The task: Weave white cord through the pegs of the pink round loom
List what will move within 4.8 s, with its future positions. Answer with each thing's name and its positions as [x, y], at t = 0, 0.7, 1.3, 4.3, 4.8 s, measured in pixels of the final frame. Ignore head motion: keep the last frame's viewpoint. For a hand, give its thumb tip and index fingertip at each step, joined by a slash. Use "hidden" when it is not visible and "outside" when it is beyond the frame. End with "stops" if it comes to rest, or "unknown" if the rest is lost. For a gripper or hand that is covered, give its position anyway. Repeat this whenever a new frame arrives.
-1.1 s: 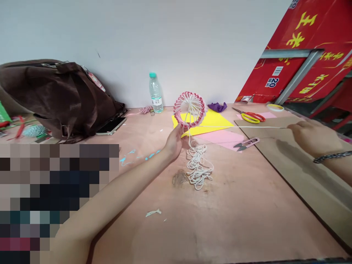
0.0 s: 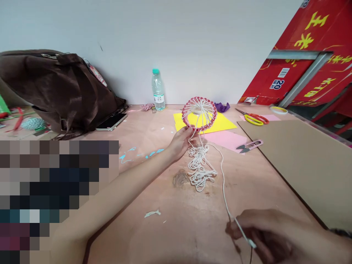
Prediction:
long white cord: hidden [197, 169] [199, 169] [244, 135] [224, 140]

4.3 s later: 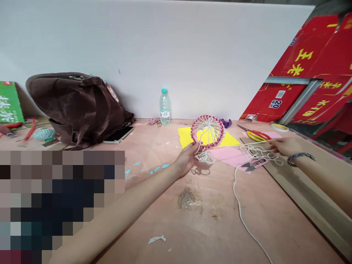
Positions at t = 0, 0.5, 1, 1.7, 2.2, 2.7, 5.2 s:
long white cord: [250, 153] [231, 157] [239, 155] [248, 154] [251, 153] [268, 152] hidden
right hand: [257, 138]/[256, 144] [222, 152]/[220, 155] unknown

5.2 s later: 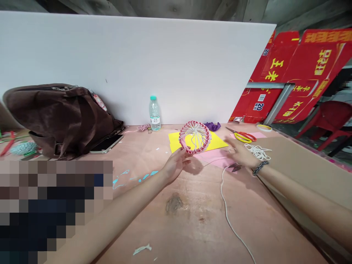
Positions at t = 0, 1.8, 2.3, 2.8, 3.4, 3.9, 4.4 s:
pink round loom: [194, 137] [201, 141] [202, 142] [204, 143] [209, 151] [210, 154] [215, 164]
long white cord: hidden hidden hidden [245, 156] [242, 153] [243, 152] [247, 146]
left hand: [186, 149]/[189, 148] [194, 153]/[193, 151] [195, 154]/[195, 151] [195, 156]/[196, 151] [197, 159]/[201, 154] [198, 161]/[203, 156] [202, 166]/[206, 162]

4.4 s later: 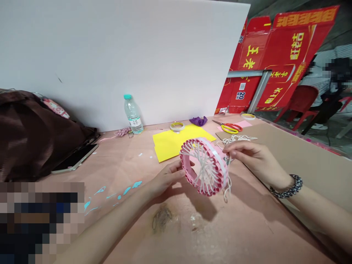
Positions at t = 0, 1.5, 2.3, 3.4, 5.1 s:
pink round loom: [203, 166] [214, 150] [214, 148] [217, 150] [183, 133]
long white cord: [234, 142] [244, 136] [242, 139] [240, 137] hidden
left hand: [189, 171]/[194, 164] [202, 158]/[204, 152] [205, 160]/[206, 153] [209, 164]/[208, 154] [181, 145]/[177, 145]
right hand: [230, 152]/[226, 152] [237, 147]/[230, 143] [231, 149]/[233, 134] [237, 149]/[235, 144] unknown

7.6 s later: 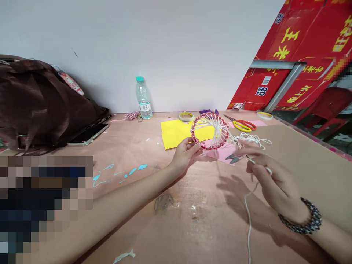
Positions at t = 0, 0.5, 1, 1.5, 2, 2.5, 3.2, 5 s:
long white cord: [249, 142] [248, 143] [248, 144] [250, 143] [249, 144] [249, 144] [248, 145] [282, 158]
right hand: [252, 165]/[247, 172] [246, 164]/[243, 170] [237, 162]/[236, 172] [233, 157]/[235, 163] [267, 141]/[271, 163] unknown

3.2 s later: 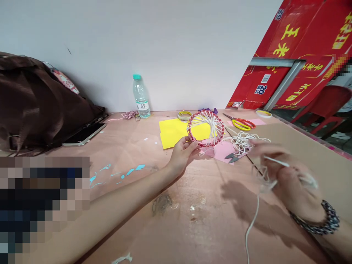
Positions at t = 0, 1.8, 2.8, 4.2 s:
long white cord: [247, 145] [283, 159] [271, 159] [274, 193]
right hand: [275, 164]/[266, 176] [307, 144]/[292, 159] [250, 153]/[249, 165] [242, 175]/[247, 181]

